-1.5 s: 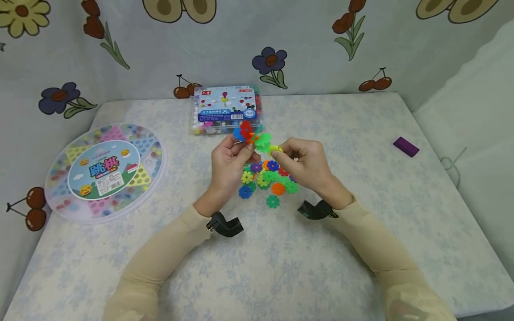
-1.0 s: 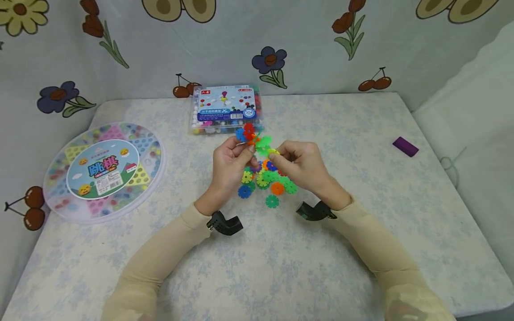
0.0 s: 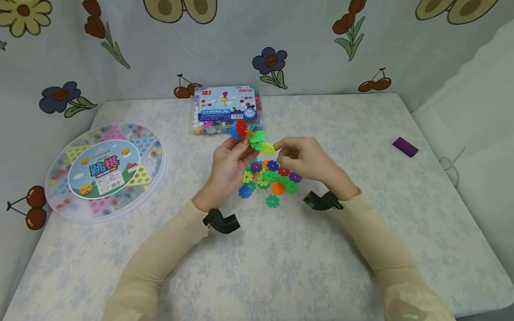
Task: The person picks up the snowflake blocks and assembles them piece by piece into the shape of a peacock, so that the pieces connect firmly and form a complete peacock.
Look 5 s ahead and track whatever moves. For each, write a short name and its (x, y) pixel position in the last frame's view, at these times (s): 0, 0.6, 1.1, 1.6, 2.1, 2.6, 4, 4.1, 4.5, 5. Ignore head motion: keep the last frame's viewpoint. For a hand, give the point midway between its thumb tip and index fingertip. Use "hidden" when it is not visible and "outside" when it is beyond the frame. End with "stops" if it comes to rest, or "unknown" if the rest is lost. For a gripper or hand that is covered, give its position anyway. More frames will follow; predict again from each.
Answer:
multicolored snowflake block assembly: (249, 135) (245, 133) (246, 134) (248, 135) (249, 135) (254, 140) (261, 145) (261, 145) (263, 146) (258, 141)
yellow snowflake block: (267, 149) (264, 147) (265, 148) (266, 149) (268, 149) (271, 153) (275, 160) (274, 160) (275, 162) (270, 158)
red snowflake block: (284, 170) (283, 169) (284, 169) (284, 169) (283, 153) (282, 144) (282, 145) (281, 144) (282, 147) (278, 144)
left hand: (251, 139) (246, 138) (247, 139) (249, 140) (251, 141) (256, 146) (262, 152) (263, 152) (264, 155) (259, 147)
right hand: (280, 156) (287, 171) (288, 173) (289, 173) (287, 159) (287, 146) (285, 150) (285, 150) (285, 153) (284, 147)

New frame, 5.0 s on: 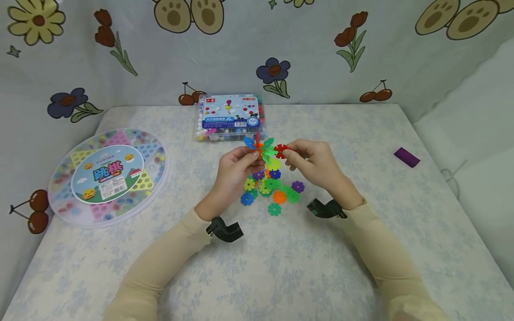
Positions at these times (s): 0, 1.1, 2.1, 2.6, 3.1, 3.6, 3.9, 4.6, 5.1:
multicolored snowflake block assembly: (261, 147) (249, 146) (267, 152) (267, 152) (269, 155) (270, 154) (266, 150) (254, 139) (258, 143)
yellow snowflake block: (273, 164) (257, 161) (265, 166) (263, 168) (263, 170) (265, 169) (264, 163) (267, 151) (266, 157)
red snowflake block: (281, 151) (257, 144) (281, 161) (280, 162) (280, 166) (280, 165) (278, 158) (269, 135) (273, 144)
dark blue snowflake block: (275, 174) (275, 172) (290, 146) (288, 150) (287, 153) (286, 152) (282, 147) (257, 125) (267, 131)
left hand: (262, 153) (250, 149) (263, 152) (263, 152) (265, 155) (267, 155) (263, 152) (251, 147) (255, 148)
right hand: (287, 154) (278, 172) (294, 148) (292, 153) (290, 158) (289, 156) (292, 146) (306, 188) (304, 190)

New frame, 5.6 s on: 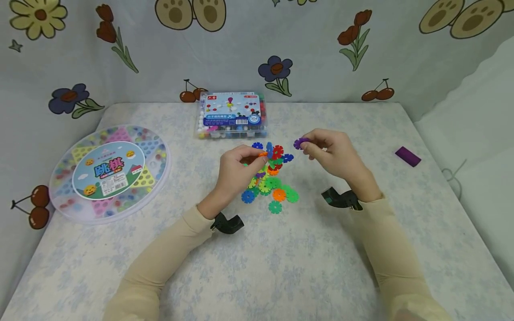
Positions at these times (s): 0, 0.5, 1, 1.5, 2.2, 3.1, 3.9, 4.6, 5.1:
multicolored snowflake block assembly: (273, 156) (276, 161) (276, 165) (279, 167) (278, 170) (273, 155) (260, 141) (275, 161) (274, 165)
yellow snowflake block: hidden hidden hidden hidden hidden hidden (263, 160) (263, 178) (261, 180)
red snowflake block: (275, 166) (273, 171) (270, 175) hidden hidden (273, 169) (276, 150) (278, 178) (274, 180)
dark blue snowflake block: (288, 158) (289, 165) (286, 173) (287, 173) (285, 176) (284, 161) (276, 135) (289, 170) (287, 174)
purple snowflake block: (301, 143) (293, 154) (289, 161) (300, 152) (291, 161) (277, 140) (243, 124) (277, 142) (278, 146)
green snowflake block: hidden hidden hidden hidden hidden hidden (279, 163) (293, 153) (286, 156)
left hand: (270, 157) (273, 162) (273, 165) (274, 168) (275, 172) (269, 157) (255, 144) (270, 160) (270, 162)
right hand: (304, 147) (295, 159) (293, 166) (304, 157) (296, 165) (298, 142) (285, 161) (298, 151) (291, 156)

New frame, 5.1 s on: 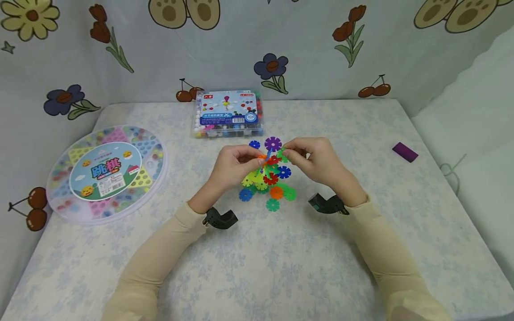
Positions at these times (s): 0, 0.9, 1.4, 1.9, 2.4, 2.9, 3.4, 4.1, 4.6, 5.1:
multicolored snowflake block assembly: (271, 163) (259, 145) (258, 144) (263, 150) (269, 154) stops
yellow snowflake block: (257, 178) (251, 164) (252, 164) (254, 167) (257, 166) (255, 167) stops
red snowflake block: (271, 178) (266, 161) (267, 160) (269, 165) (271, 167) (270, 168) stops
dark blue snowflake block: (284, 172) (274, 148) (274, 148) (279, 153) (282, 158) (283, 161) stops
purple snowflake block: (273, 144) (252, 122) (251, 121) (258, 128) (266, 136) stops
green snowflake block: (282, 154) hidden hidden (295, 184) stops
yellow snowflake block: (262, 185) (262, 185) (265, 179) (298, 135) (287, 146) (286, 146) (282, 149) (288, 145) (284, 146) (281, 148)
left hand: (266, 160) (253, 142) (252, 143) (257, 147) (262, 152) stops
right hand: (287, 154) (271, 180) (265, 181) (300, 137) (292, 148) (292, 148) (288, 154) (293, 147) (289, 149) (286, 155)

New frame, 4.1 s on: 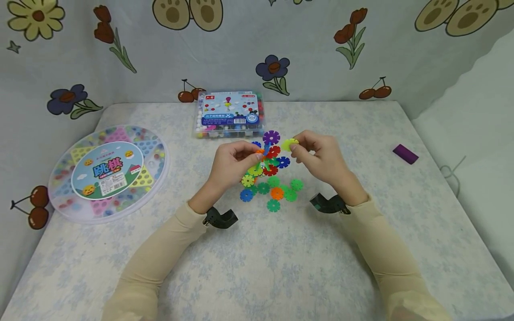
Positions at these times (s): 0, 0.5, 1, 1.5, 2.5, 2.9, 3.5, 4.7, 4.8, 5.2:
multicolored snowflake block assembly: (271, 156) (271, 156) (271, 158) (268, 154) (260, 147) (265, 150) (271, 156) stops
dark blue snowflake block: (283, 162) (285, 162) (284, 165) (282, 162) (278, 150) (281, 154) (286, 163) stops
purple snowflake block: (271, 137) (272, 138) (271, 139) (267, 136) (256, 125) (263, 130) (271, 139) stops
yellow snowflake block: (290, 145) (286, 146) (283, 149) (297, 135) (289, 171) (286, 185) stops
yellow snowflake block: (247, 181) (247, 181) (247, 181) (247, 181) (253, 181) (293, 135) (288, 147) stops
left hand: (264, 154) (264, 155) (264, 155) (262, 153) (255, 144) (259, 148) (264, 154) stops
right hand: (295, 148) (291, 149) (287, 156) (299, 139) (257, 182) (296, 140) (296, 149) stops

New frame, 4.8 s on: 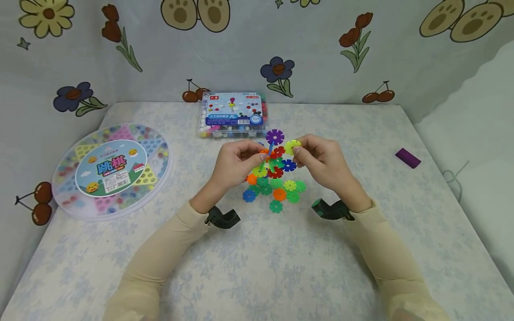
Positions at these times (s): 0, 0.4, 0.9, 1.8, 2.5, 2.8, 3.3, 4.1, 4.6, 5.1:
multicolored snowflake block assembly: (275, 157) (276, 158) (275, 160) (263, 141) (246, 131) (245, 132) (244, 130) (249, 133) (253, 136) (253, 139)
yellow snowflake block: (260, 170) (261, 170) (258, 172) (270, 161) (263, 147) (263, 147) (264, 142) (272, 143) (275, 147) (275, 146)
red snowflake block: (275, 173) (276, 173) (273, 174) (281, 151) (264, 131) (264, 132) (263, 126) (267, 127) (272, 132) (271, 134)
dark blue snowflake block: (289, 165) (290, 165) (287, 167) (280, 136) (255, 117) (255, 118) (250, 115) (253, 118) (254, 122) (255, 126)
purple snowflake block: (275, 137) (276, 138) (278, 141) (246, 125) (227, 125) (223, 126) (220, 129) (227, 134) (230, 136) (230, 139)
yellow snowflake block: (290, 185) (290, 185) (290, 185) (290, 185) (290, 185) (291, 180) (291, 180) (290, 147) (288, 149) (285, 149)
yellow snowflake block: (292, 147) (294, 145) (289, 150) (265, 124) (236, 114) (234, 115) (230, 116) (234, 122) (237, 126) (236, 129)
left hand: (268, 154) (268, 155) (270, 156) (260, 147) (247, 136) (247, 136) (244, 136) (254, 141) (257, 144) (259, 144)
right hand: (298, 151) (299, 149) (296, 156) (302, 140) (293, 182) (295, 183) (294, 183) (292, 144) stops

